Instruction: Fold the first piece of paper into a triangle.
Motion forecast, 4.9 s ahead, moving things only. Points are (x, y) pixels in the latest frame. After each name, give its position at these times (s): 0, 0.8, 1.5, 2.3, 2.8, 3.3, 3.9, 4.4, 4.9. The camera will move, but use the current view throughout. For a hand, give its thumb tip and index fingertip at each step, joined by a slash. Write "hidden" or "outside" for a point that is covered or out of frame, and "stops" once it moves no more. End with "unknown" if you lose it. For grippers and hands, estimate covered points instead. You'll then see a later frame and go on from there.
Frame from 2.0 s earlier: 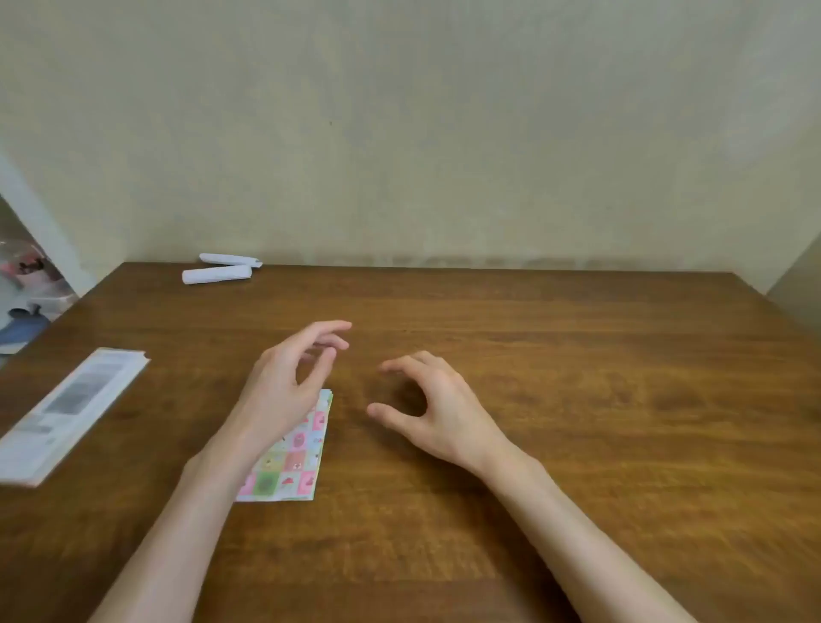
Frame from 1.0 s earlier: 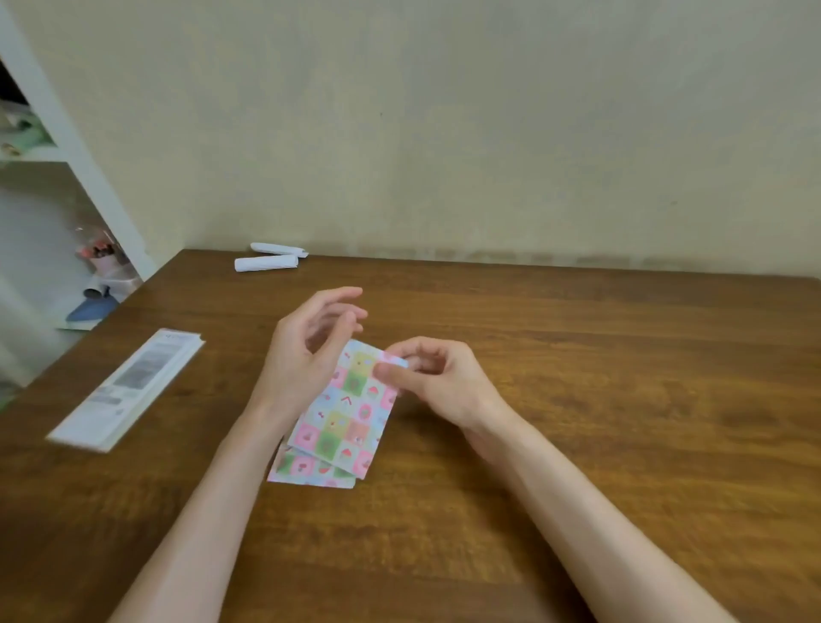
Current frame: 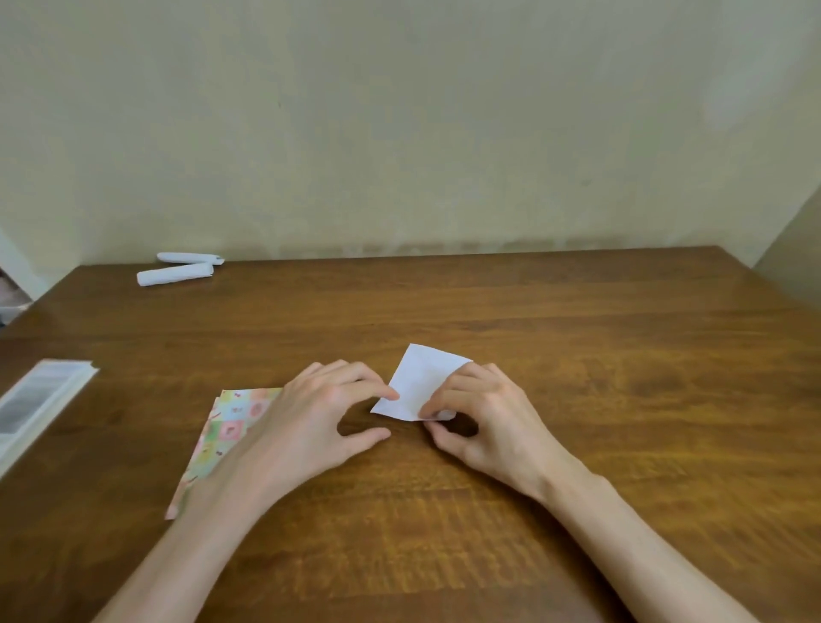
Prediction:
left hand: (390, 432)/(403, 395) (395, 415)/(392, 414) (392, 398)/(377, 415) (390, 390)/(369, 416) (391, 389)/(366, 415) (392, 386)/(364, 414) (393, 384)/(359, 414) (392, 386)/(349, 416) (383, 405)/(401, 388)
right hand: (429, 423)/(424, 419) (427, 412)/(436, 426) (418, 392)/(427, 387) (418, 381)/(423, 379) (419, 378)/(420, 366) (416, 377)/(411, 371) (415, 379)/(412, 373) (390, 404)/(413, 375) (389, 405)/(412, 374)

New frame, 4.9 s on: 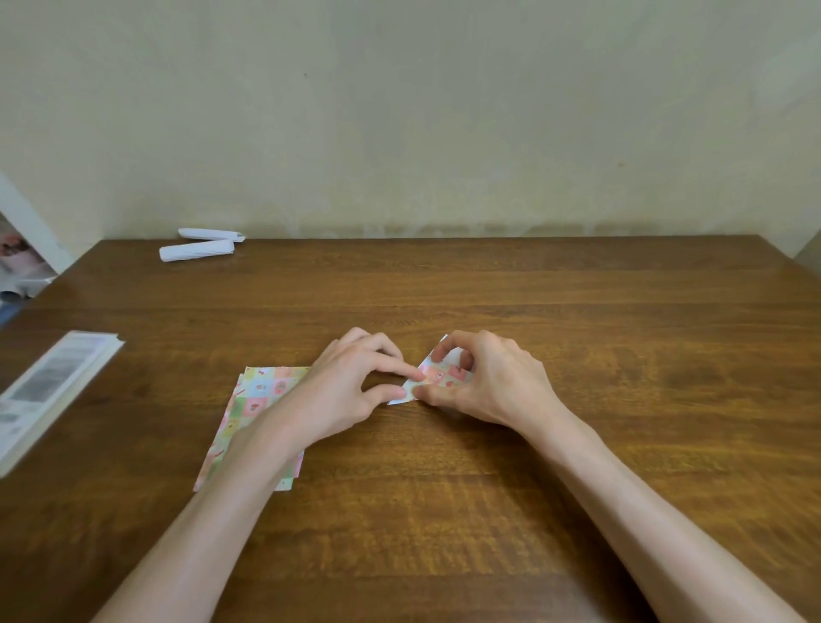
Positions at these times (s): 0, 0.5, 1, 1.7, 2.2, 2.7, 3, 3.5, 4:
left hand: (407, 388)/(426, 371) (409, 394)/(428, 374) (402, 388)/(423, 374) (395, 385)/(427, 334) (398, 392)/(425, 338) (398, 389)/(423, 345) (399, 392)/(427, 360) (401, 394)/(425, 378) (404, 397)/(425, 380)
right hand: (414, 388)/(437, 357) (405, 394)/(435, 358) (425, 372)/(433, 358) (436, 363)/(443, 363) (435, 362)/(442, 359) (435, 361)/(442, 361) (437, 361)/(444, 348) (424, 368)/(436, 363) (405, 393)/(434, 362)

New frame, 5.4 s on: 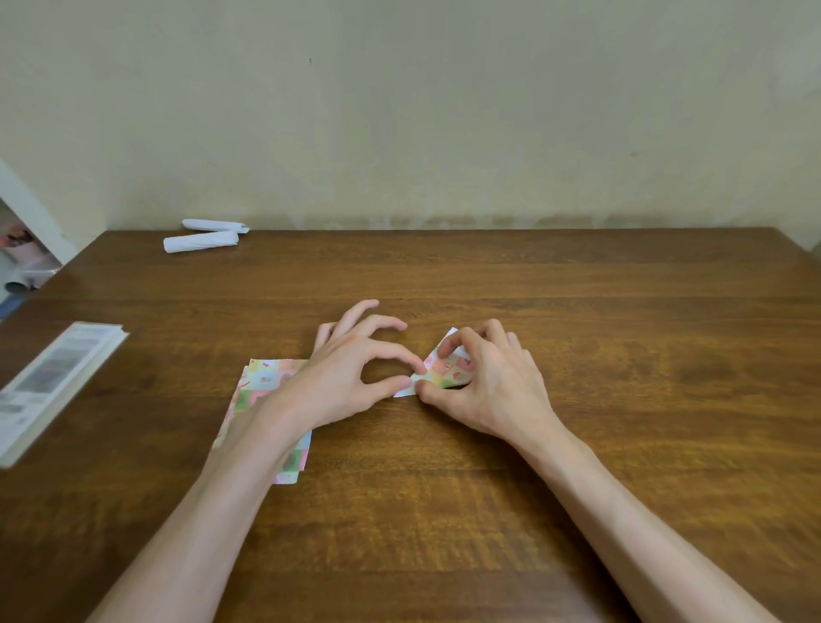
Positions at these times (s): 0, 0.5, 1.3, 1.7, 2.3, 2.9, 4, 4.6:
pastel patterned paper sheet: (448, 366) (448, 366) (451, 367) (453, 364) (460, 364) (461, 364) (465, 360) (461, 357)
left hand: (412, 381)/(426, 372) (419, 388)/(427, 373) (429, 387)/(427, 374) (426, 385)/(430, 371) (433, 379)/(440, 376) (431, 379)/(455, 377) (429, 379)/(461, 368) (435, 386)/(449, 366)
right hand: (412, 387)/(441, 355) (417, 388)/(440, 354) (434, 388)/(439, 354) (444, 385)/(448, 332) (472, 380)/(460, 330) (493, 382)/(466, 328) (490, 377)/(472, 323) (448, 378)/(449, 324)

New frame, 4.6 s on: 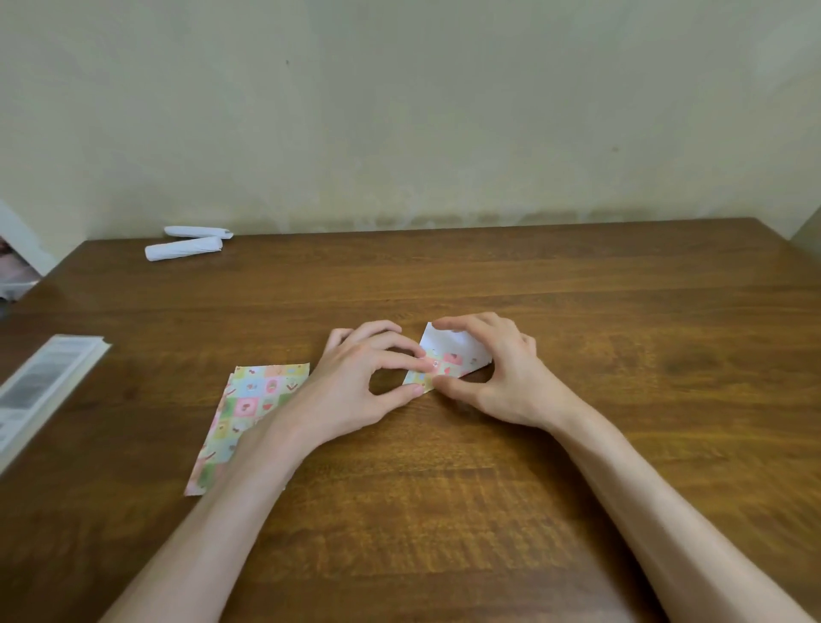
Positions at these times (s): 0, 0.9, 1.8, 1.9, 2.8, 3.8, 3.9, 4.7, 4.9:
pastel patterned paper sheet: (448, 357) (445, 359) (434, 371) (427, 375) stops
left hand: (423, 387)/(437, 367) (412, 390)/(435, 365) (427, 376)/(433, 361) (426, 379)/(431, 360) (416, 408)/(418, 402) (406, 400)/(419, 375) (419, 396)/(422, 373) (430, 411)/(425, 365) (430, 409)/(423, 368)
right hand: (436, 379)/(435, 324) (496, 368)/(455, 318) (455, 392)/(448, 384) (448, 400)/(440, 395) (428, 394)/(437, 405) (419, 399)/(428, 398) stops

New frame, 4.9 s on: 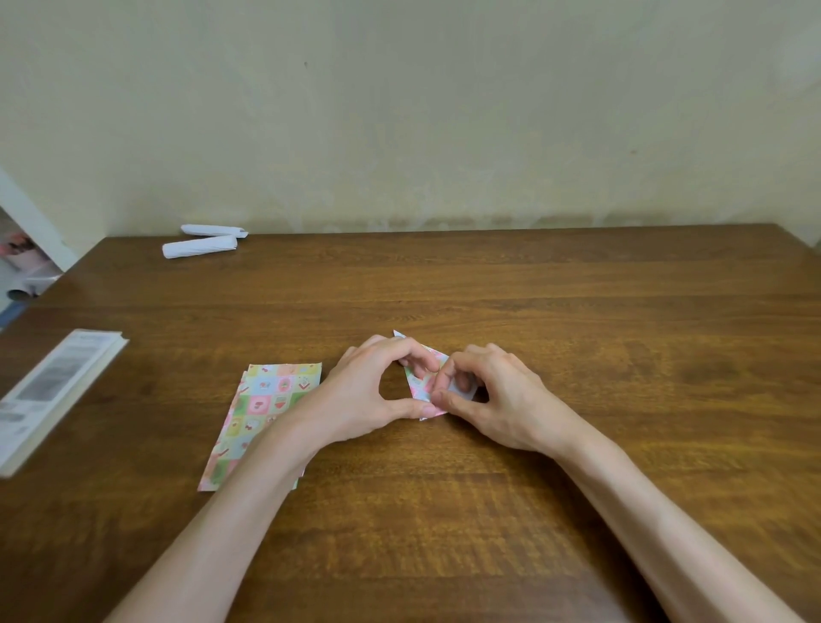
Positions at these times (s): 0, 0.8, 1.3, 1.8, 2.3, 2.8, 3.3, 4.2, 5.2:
left hand: (441, 412)/(435, 371) (431, 404)/(431, 385) (436, 407)/(431, 395) (436, 407)/(431, 396) (435, 410)/(434, 392) (439, 408)/(429, 400) stops
right hand: (432, 397)/(441, 397) (448, 406)/(450, 397) (445, 405)/(439, 399) (431, 404)/(436, 389) (433, 401)/(438, 388) (438, 406)/(435, 387) (430, 409)/(434, 381) (437, 407)/(435, 356) (458, 399)/(442, 339)

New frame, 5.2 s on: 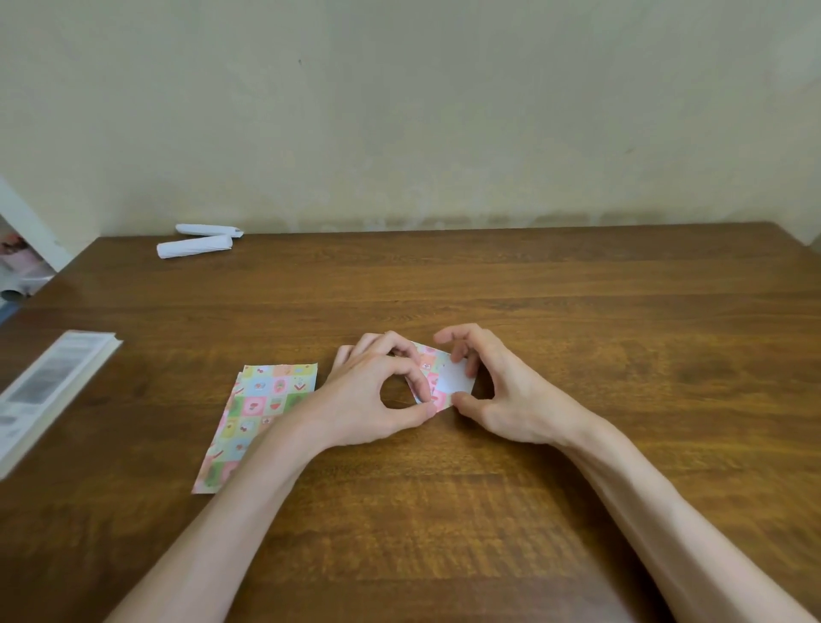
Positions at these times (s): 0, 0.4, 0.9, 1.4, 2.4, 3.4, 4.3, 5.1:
pastel patterned paper sheet: (440, 376) (441, 377) (440, 377) (444, 394) (451, 405) (432, 370) stops
left hand: (438, 409)/(425, 405) (438, 408)/(425, 404) (437, 405)/(427, 402) (415, 416)/(449, 337) (434, 383)/(445, 335) (387, 381)/(412, 379) (412, 384)/(406, 393) (416, 381)/(394, 398)
right hand: (454, 400)/(438, 339) (469, 395)/(443, 336) (472, 396)/(443, 339) (456, 385)/(436, 347) (436, 368)/(439, 359) (442, 425)/(427, 396) (444, 377)/(453, 391) (446, 374)/(440, 378)

